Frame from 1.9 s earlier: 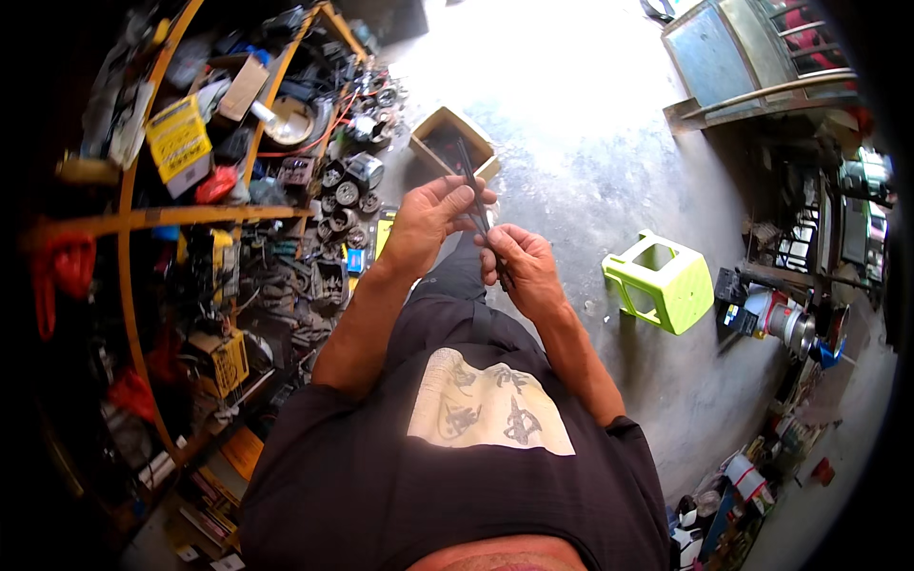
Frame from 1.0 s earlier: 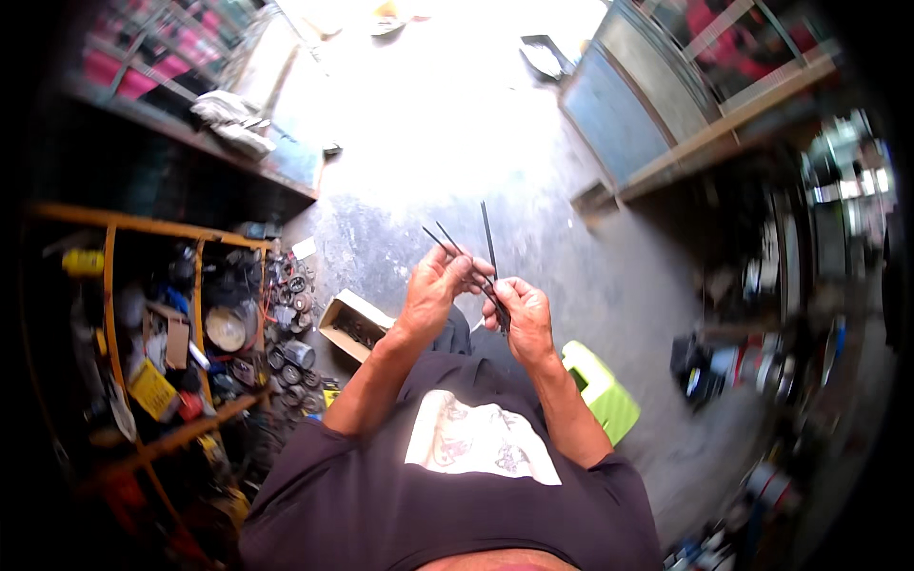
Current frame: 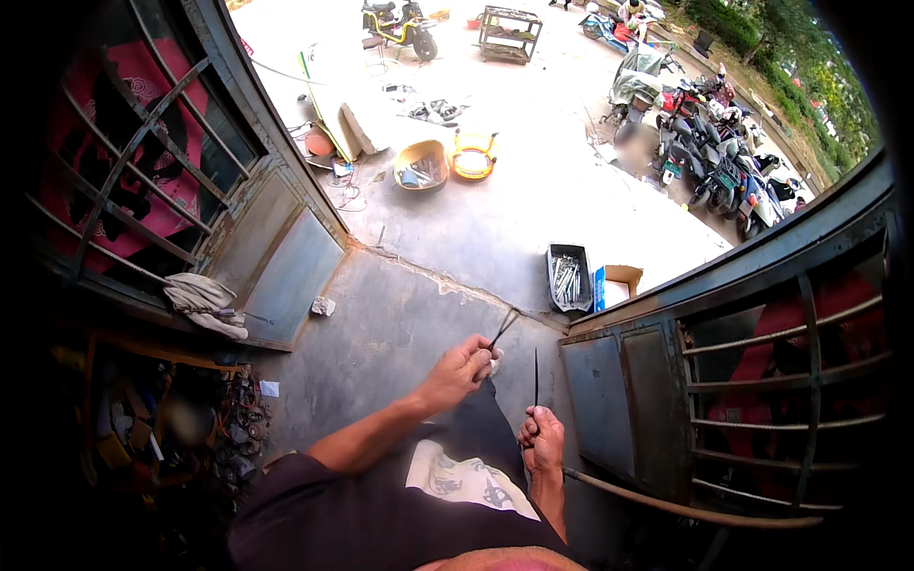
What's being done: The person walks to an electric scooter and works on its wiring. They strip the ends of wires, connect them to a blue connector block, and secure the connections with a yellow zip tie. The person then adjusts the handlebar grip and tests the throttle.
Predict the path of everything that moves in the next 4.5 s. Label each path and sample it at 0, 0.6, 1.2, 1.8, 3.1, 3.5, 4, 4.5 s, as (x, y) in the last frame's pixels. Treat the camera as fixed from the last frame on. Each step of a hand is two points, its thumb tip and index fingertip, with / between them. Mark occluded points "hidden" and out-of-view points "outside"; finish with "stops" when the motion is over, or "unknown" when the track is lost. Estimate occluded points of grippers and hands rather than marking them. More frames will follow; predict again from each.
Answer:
black zip ties: (500, 333) (462, 163) (557, 76) (546, 35) (555, 22) (548, 19) (533, 21) (508, 14)
black zip ties: (537, 383) (479, 158) (562, 87) (565, 47) (566, 30) (557, 26) (554, 27) (532, 28)
left hand: (489, 354)/(493, 359) (482, 175)/(480, 175) (566, 79)/(568, 85) (554, 38)/(556, 43) (560, 23)/(561, 27) (552, 20)/(554, 24) (534, 20)/(537, 24) (510, 14)/(512, 17)
right hand: (539, 408)/(529, 413) (506, 171)/(500, 183) (580, 108)/(573, 111) (580, 54)/(575, 58) (576, 36)/(576, 39) (568, 32)/(568, 34) (563, 30)/(563, 31) (537, 31)/(538, 31)

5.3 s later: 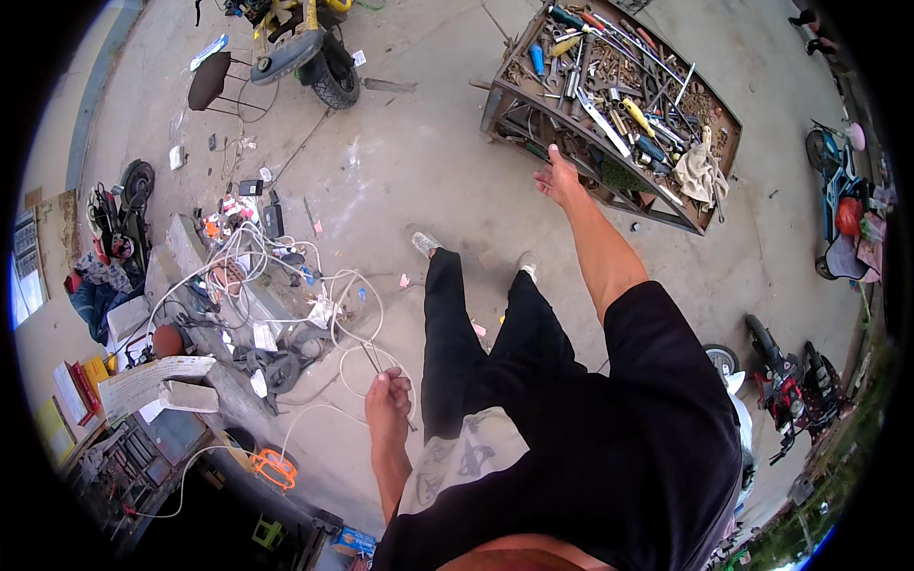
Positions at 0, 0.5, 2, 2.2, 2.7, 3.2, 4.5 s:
black zip ties: (381, 374) (297, 235) (231, 86) (241, 149) (210, 206) hidden (224, 182)
left hand: (381, 372)/(397, 372) (297, 255)/(307, 257) (211, 89)/(220, 85) (191, 115)/(198, 114) (150, 126)/(154, 129) (212, 107)/(227, 103) (258, 81)/(260, 83)
right hand: (549, 147)/(546, 160) (334, 240)/(333, 252) (227, 99)/(233, 104) (227, 165)/(236, 166) (199, 212)/(206, 216) (146, 234)/(150, 233) (226, 171)/(236, 171)

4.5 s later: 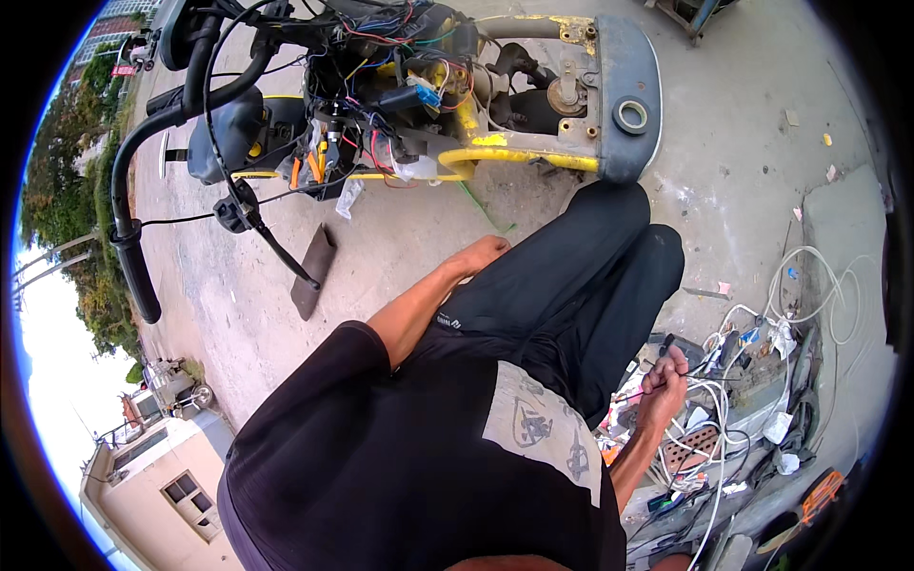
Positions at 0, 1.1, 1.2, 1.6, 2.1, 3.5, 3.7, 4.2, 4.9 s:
black zip ties: (685, 374) (571, 258) (569, 255) (560, 193) (520, 135) (491, 90) (437, 55) (420, 49) (424, 37)
left hand: (511, 260)/(511, 264) (423, 142)/(399, 125) (415, 131)/(392, 115) (419, 76)/(391, 71) (415, 66)/(394, 67) (410, 72)/(390, 74) (409, 71)/(395, 71) (398, 70)/(387, 73) (410, 73)/(404, 67)
right hand: (671, 363)/(673, 348) (573, 286)/(566, 270) (572, 283)/(565, 267) (568, 211)/(561, 198) (533, 143)/(529, 138) (489, 97)/(497, 96) (434, 68)/(438, 58) (419, 57)/(435, 52) (428, 52)/(431, 47)

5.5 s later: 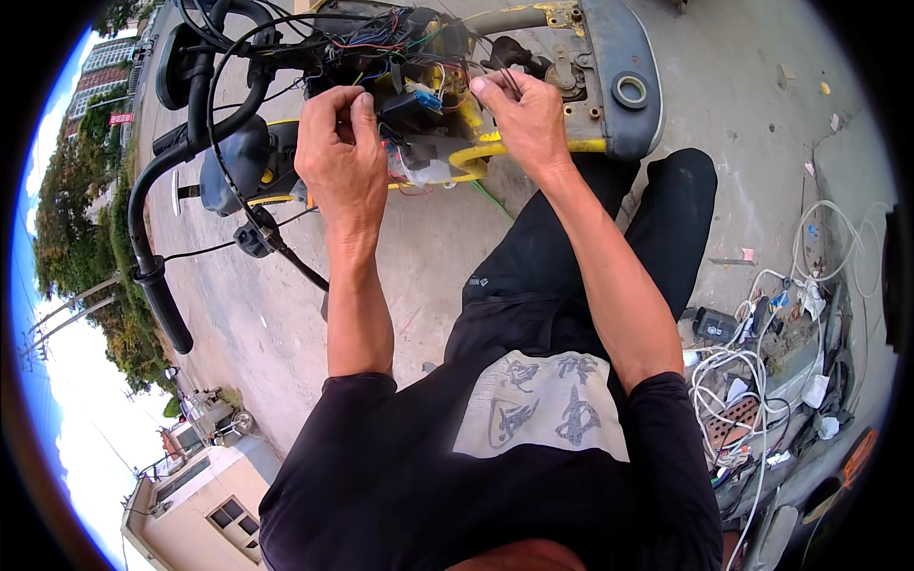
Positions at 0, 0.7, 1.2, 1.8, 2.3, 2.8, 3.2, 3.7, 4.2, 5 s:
black zip ties: (493, 74) (465, 91) (461, 91) (504, 86) (522, 104) (536, 140) (486, 92) (476, 76) (487, 57) (471, 50)
left hand: (370, 97)/(362, 90) (431, 132)/(416, 115) (440, 147)/(421, 117) (385, 106)/(371, 97) (411, 69)/(384, 64) (411, 62)/(385, 60) (408, 86)/(416, 84) (354, 78)/(362, 66) (347, 98)/(350, 91) (362, 79)/(363, 68)
right hand: (474, 84)/(481, 92) (438, 113)/(434, 107) (431, 117)/(431, 108) (491, 92)/(478, 106) (501, 108)/(487, 128) (498, 107)/(482, 116) (440, 127)/(439, 131) (428, 107)/(428, 111) (458, 82)/(460, 78) (439, 80)/(436, 73)

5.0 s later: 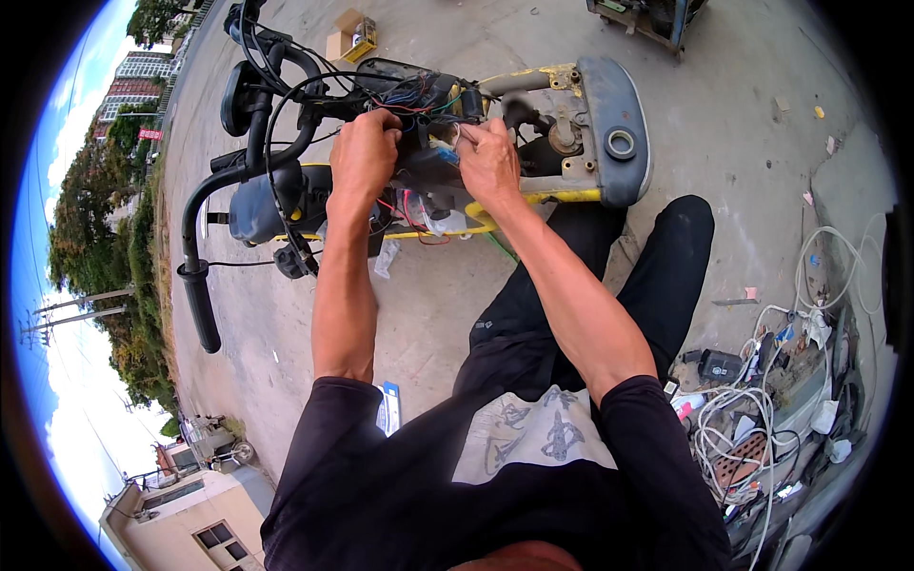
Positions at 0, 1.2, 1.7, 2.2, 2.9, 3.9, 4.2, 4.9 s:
bundle of multicolored scooter wires: (410, 98) (405, 101) (406, 101) (409, 100) (424, 104) (421, 101) (426, 96) (438, 99)
left hand: (392, 133)/(394, 123) (397, 136)/(393, 131) (400, 134)/(396, 128) (401, 132)/(396, 125) (404, 135)/(403, 129) (404, 140)/(402, 133) (415, 133)/(417, 124) (435, 136)/(441, 123)
right hand: (458, 137)/(455, 131) (449, 136)/(447, 127) (447, 139)/(450, 128) (449, 135)/(451, 126) (453, 137)/(457, 127) (467, 137)/(476, 133) (462, 136)/(464, 144) (457, 130)/(448, 137)

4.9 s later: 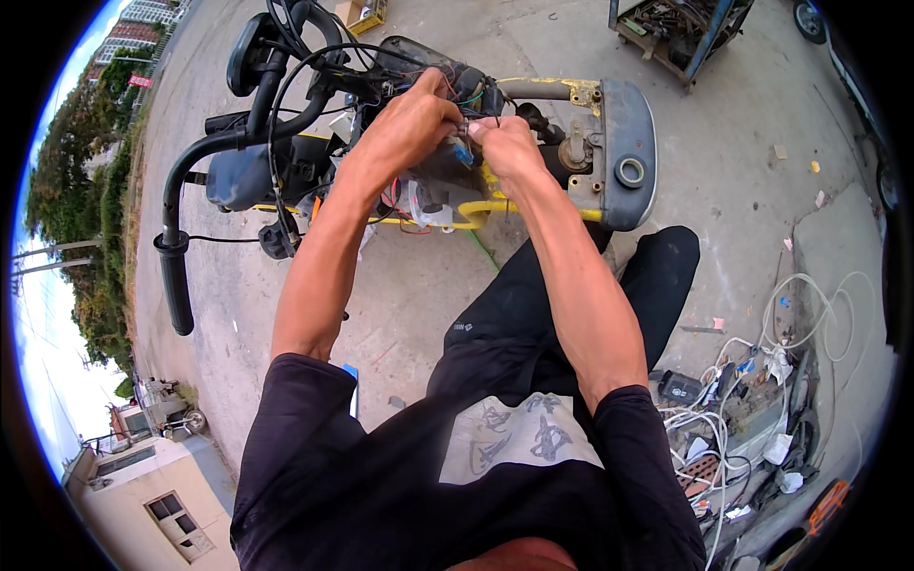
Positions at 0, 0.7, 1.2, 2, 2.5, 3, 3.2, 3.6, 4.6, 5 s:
left hand: (447, 129)/(457, 117) (446, 130)/(450, 121) (432, 123)/(428, 99) (431, 121)/(421, 112) stops
right hand: (470, 127)/(459, 132) (459, 127)/(457, 128) (477, 132)/(483, 124) (483, 143)/(480, 141) (485, 145)/(487, 141) (481, 142)/(487, 142) (476, 145)/(484, 147) (491, 143)/(491, 135) (468, 139)/(474, 142) (461, 135)/(461, 127)

